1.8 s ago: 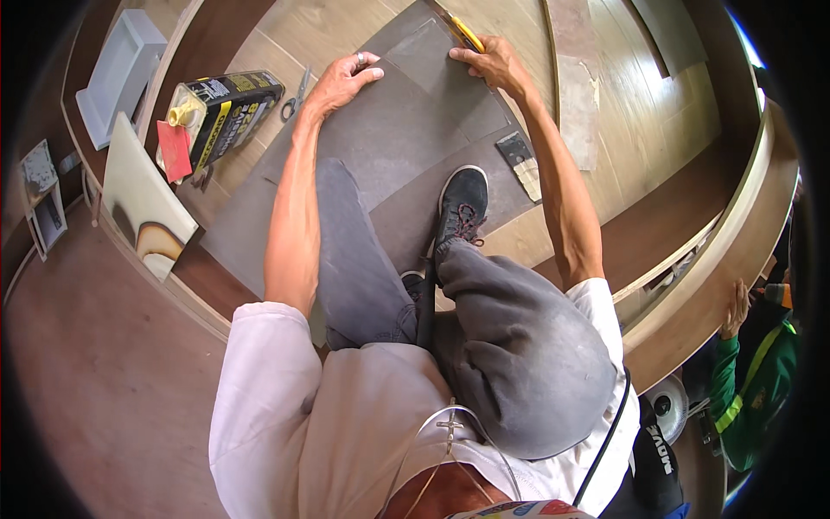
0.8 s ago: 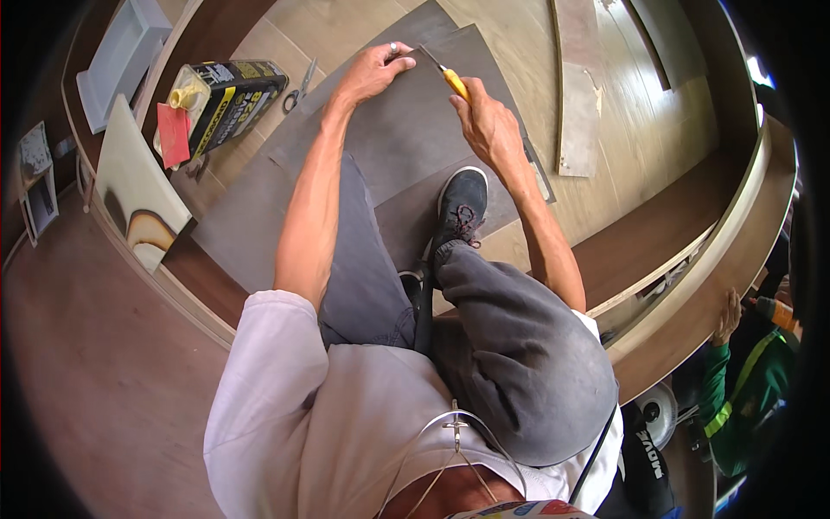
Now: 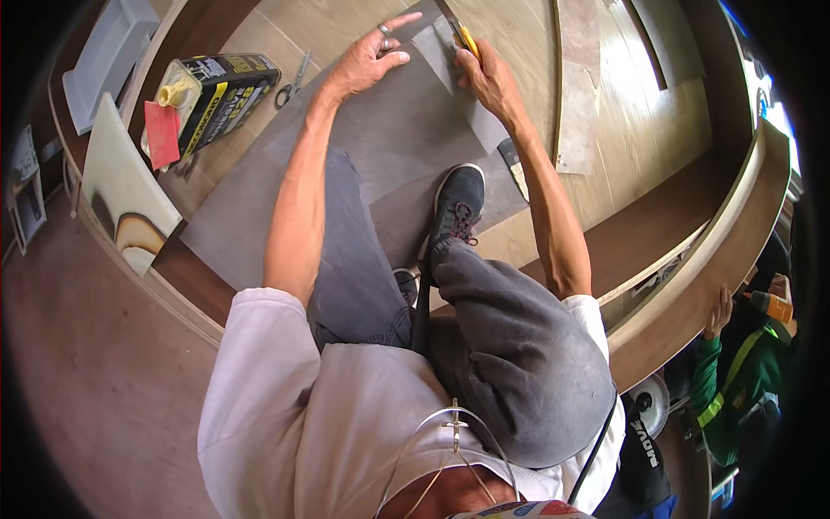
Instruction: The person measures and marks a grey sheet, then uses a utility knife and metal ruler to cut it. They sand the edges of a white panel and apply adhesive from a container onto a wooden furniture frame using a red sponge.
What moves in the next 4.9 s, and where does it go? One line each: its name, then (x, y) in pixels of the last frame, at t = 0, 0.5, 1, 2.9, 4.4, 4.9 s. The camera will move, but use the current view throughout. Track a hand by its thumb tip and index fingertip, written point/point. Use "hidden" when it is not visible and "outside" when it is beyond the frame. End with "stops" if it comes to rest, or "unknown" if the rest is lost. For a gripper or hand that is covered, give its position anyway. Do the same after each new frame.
laminate sheet, white with grey back: (409, 117) (398, 124) (395, 121) (423, 71) hidden hidden
yellow utility knife: (466, 38) (469, 72) (458, 69) (571, 189) (571, 189) hidden
left hand: (409, 55)/(420, 33) (410, 55)/(429, 37) (409, 57)/(433, 38) (306, 54)/(271, 29) unknown
right hand: (462, 52)/(463, 50) (475, 90)/(482, 84) (463, 87)/(472, 82) (515, 81)/(511, 67) unknown

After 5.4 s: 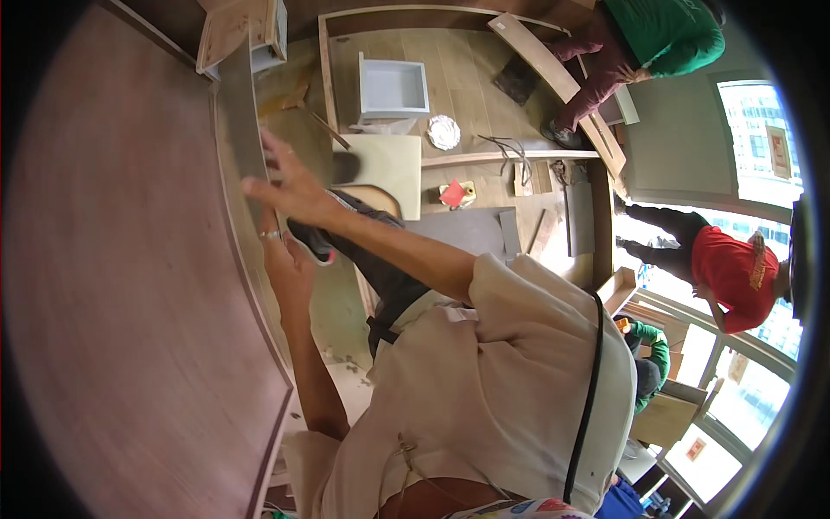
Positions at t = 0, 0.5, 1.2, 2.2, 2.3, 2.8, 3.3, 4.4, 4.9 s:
laminate sheet, white with grey back: (244, 130) (255, 83) (287, 24) (274, 12) (274, 16) (268, 22) (265, 25) (273, 133) (278, 302)
left hand: (290, 231)/(274, 200) (214, 149)/(205, 137) (239, 45)/(243, 41) outside outside outside outside (306, 97)/(329, 92) (302, 292)/(325, 300)
right hand: (254, 182)/(268, 132) (251, 91)/(260, 72) (284, 25)/(296, 14) (282, 11)/(286, 15) (297, 32)/(299, 39) (281, 60)/(277, 69) (275, 60)/(273, 72) (283, 179)/(296, 191) (297, 381)/(317, 405)

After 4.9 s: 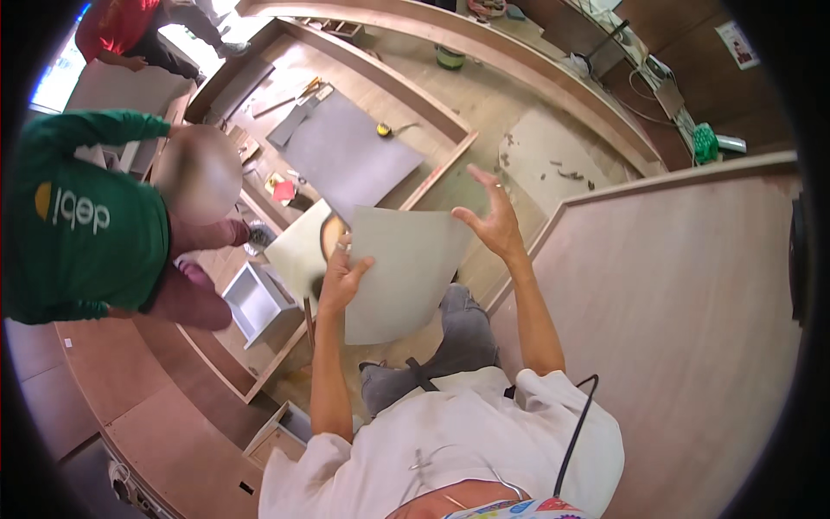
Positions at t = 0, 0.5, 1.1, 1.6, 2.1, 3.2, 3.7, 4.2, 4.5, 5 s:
laminate sheet, white with grey back: (399, 270) (487, 76) (484, 27) (459, 48) (391, 46) (278, 45) (208, 79) (201, 105) (213, 112) (225, 119)
left hand: (372, 255)/(366, 232) (467, 89)/(462, 71) (510, 72)/(506, 89) (492, 29)/(485, 39) (426, 21)/(418, 32) (290, 30)/(283, 43) (219, 60)/(216, 77) (209, 83)/(215, 95) (216, 90)/(223, 99) (223, 99)/(229, 104)
right hand: (456, 207)/(470, 172) (530, 68)/(529, 70) (549, 34)/(538, 39) (508, 24)/(500, 33) (437, 15)/(435, 25) (317, 11)/(317, 20) (255, 7)/(257, 13) (245, 74)/(242, 75) (223, 109)/(217, 108) (223, 119)/(219, 119)

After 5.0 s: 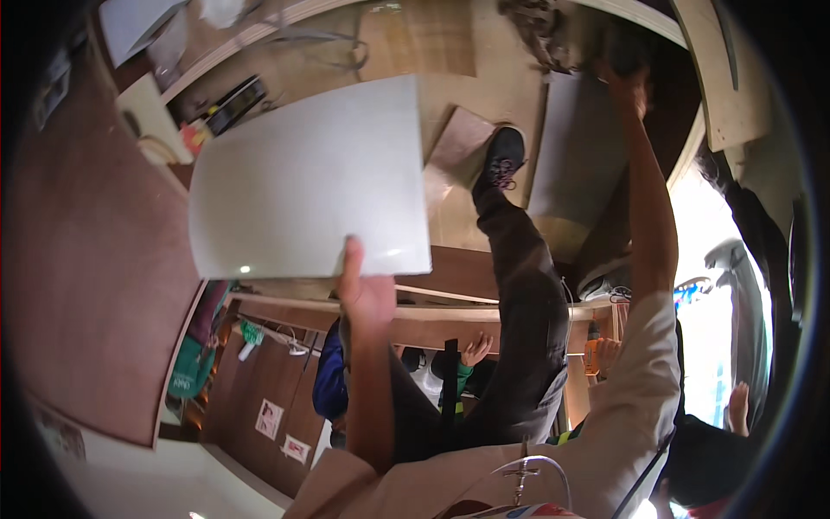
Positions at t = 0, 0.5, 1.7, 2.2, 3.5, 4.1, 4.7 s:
laminate sheet, white with grey back: (315, 182) (290, 179) (162, 314) (182, 370) (247, 359) (296, 204) (394, 77)
dark sanding block: (626, 54) (567, 178) (417, 376) (294, 411) (263, 438) (314, 211) (430, 38)
left hand: (350, 247)/(354, 218) (366, 255)/(377, 214) (251, 362)/(240, 312) (230, 393)/(240, 377) (288, 398)/(286, 375) (252, 239)/(256, 218) (338, 110)/(342, 108)
right hand: (596, 63)/(620, 60) (602, 193)/(560, 167) (440, 417)/(411, 345) (306, 439)/(289, 377) (277, 465)/(254, 414) (323, 219)/(324, 191) (440, 28)/(446, 33)

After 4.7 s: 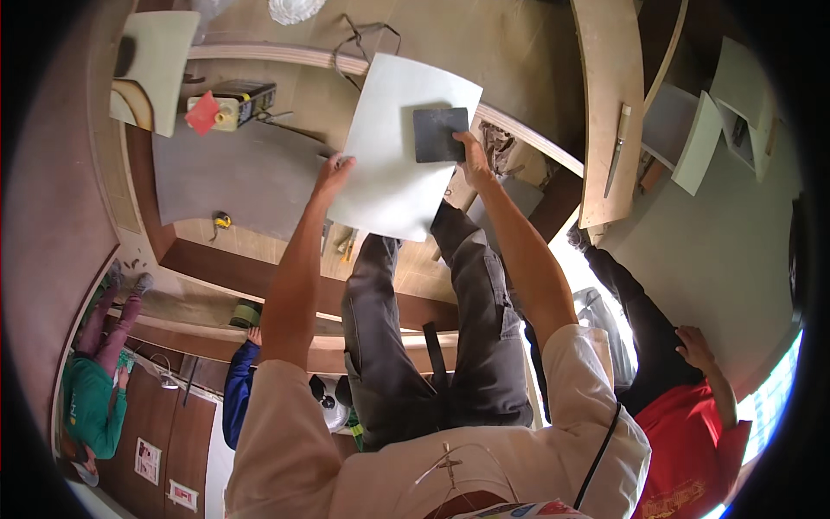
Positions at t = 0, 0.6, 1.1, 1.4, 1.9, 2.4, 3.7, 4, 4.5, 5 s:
laminate sheet, white with grey back: (399, 149) (409, 134) (403, 117) (394, 113) (393, 111) (390, 108) (388, 106) (385, 109) stops
dark sanding block: (440, 135) (438, 133) (491, 77) (479, 79) (429, 57) (485, 88) (444, 67) (468, 79) (390, 42) (435, 62)
left hand: (354, 158)/(343, 155) (426, 99)/(431, 85) (439, 99)/(433, 89) (434, 89)/(428, 83) stops
right hand: (454, 134)/(447, 134) (458, 137)/(452, 131) (490, 88)/(491, 65) (467, 78)/(474, 75) (435, 70)/(420, 50) (465, 83)/(451, 66) (454, 82)/(443, 62) (452, 79)/(441, 60) (399, 51)/(388, 40) (417, 57)/(405, 45)

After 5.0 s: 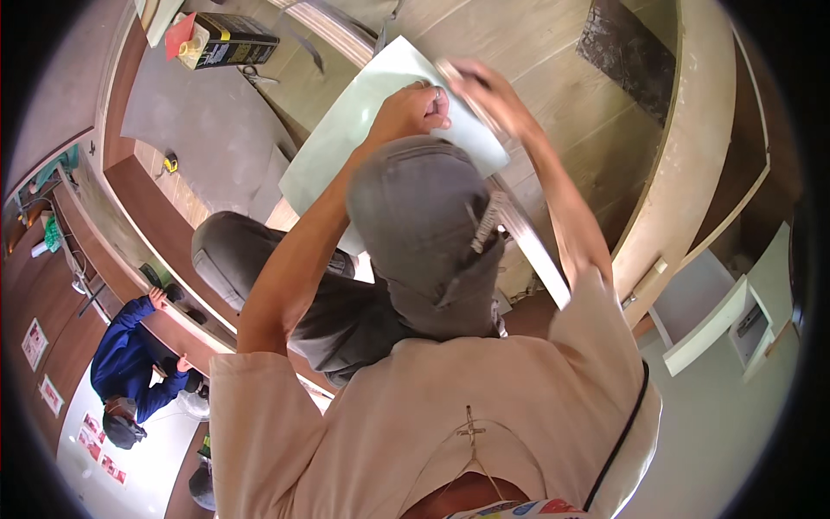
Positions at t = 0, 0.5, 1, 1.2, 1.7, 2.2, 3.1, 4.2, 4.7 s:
dark sanding block: (469, 93) (478, 108) (469, 87) (504, 135) (503, 133) (437, 55) (420, 47) (426, 52) (466, 86)
right hand: (448, 72)/(444, 54) (452, 86)/(447, 63) (461, 97)/(459, 70) (489, 137)/(486, 101) (474, 120)/(469, 86) (430, 67)/(428, 43) (419, 57)/(414, 36) (423, 63)/(422, 43) (455, 96)/(448, 67)

